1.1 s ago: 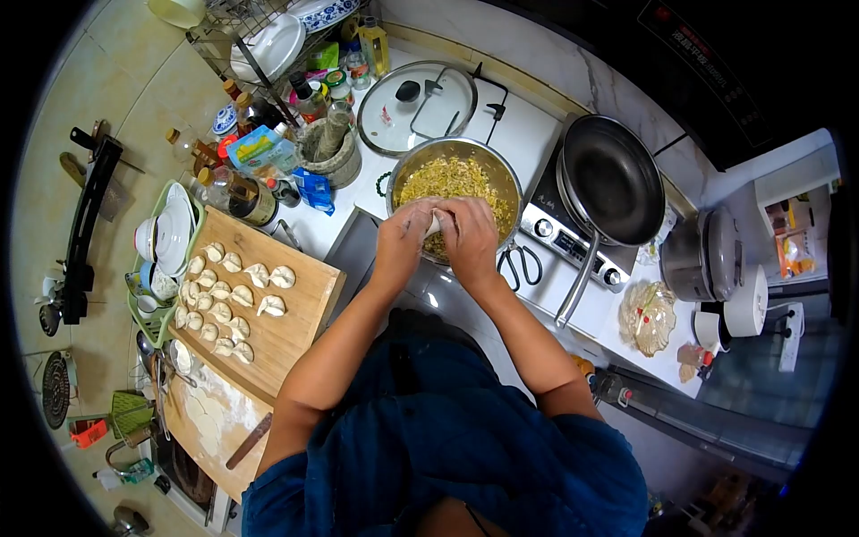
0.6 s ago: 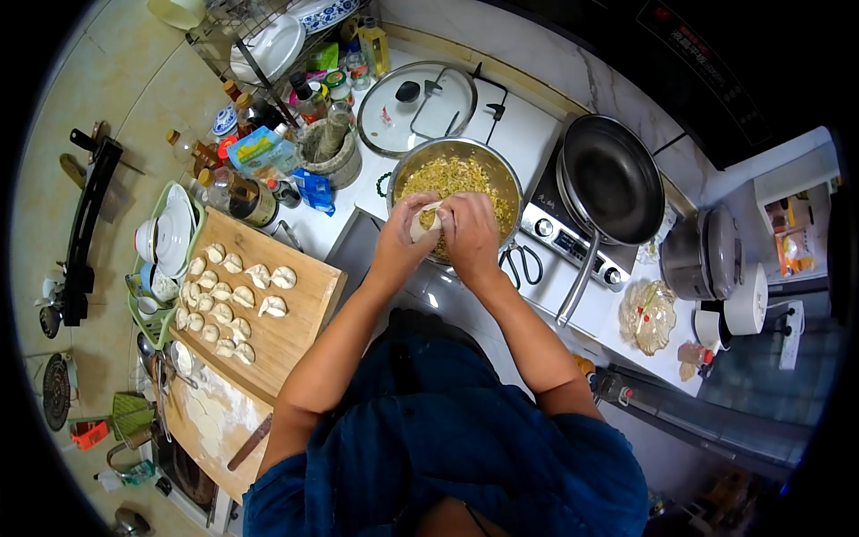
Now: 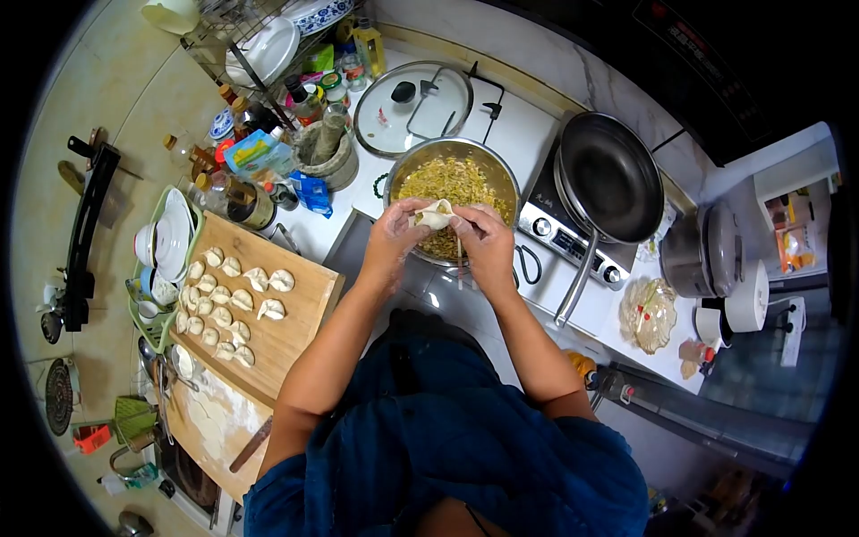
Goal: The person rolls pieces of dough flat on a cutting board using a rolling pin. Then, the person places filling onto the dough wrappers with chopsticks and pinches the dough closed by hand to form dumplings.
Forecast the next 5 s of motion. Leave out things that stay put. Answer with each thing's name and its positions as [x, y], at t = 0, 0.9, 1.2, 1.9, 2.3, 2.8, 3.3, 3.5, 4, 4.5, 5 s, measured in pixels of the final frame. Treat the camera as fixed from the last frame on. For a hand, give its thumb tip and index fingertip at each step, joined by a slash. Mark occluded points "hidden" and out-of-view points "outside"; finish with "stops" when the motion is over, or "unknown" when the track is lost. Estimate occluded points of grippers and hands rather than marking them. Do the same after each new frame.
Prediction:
white dough dumpling with filling: [435, 215] [442, 222] [448, 228] [436, 235] [431, 234] [424, 237] [429, 243] [429, 246] [425, 246] stops
left hand: [429, 230]/[428, 206] [438, 235]/[441, 212] [441, 240]/[445, 217] [439, 243]/[434, 233] [429, 230]/[427, 225] [413, 229]/[417, 223] [422, 234]/[427, 228] [421, 233]/[425, 224] [419, 235]/[422, 229] [409, 230]/[413, 222] [419, 233]/[422, 227]
right hand: [454, 223]/[454, 210] [459, 220]/[461, 213] [459, 225]/[464, 212] [451, 238]/[456, 231] [448, 238]/[453, 232] [435, 241]/[439, 232] [439, 234]/[440, 226] [437, 236]/[438, 230] [433, 236]/[435, 229] [422, 245]/[425, 231] [432, 238]/[436, 229]

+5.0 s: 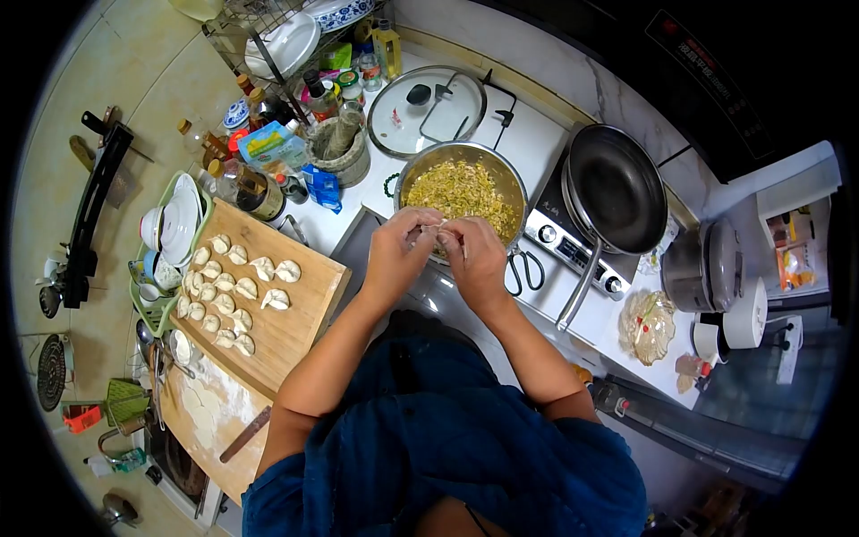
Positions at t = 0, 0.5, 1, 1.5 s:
white dough dumpling with filling: [434, 236] [441, 234] [438, 250] [427, 257]
left hand: [431, 230]/[434, 224] [439, 244]/[447, 220] [441, 251]/[449, 232] [432, 263]/[437, 241]
right hand: [444, 235]/[448, 226] [449, 231]/[449, 221] [441, 241]/[442, 226] [427, 249]/[427, 229]

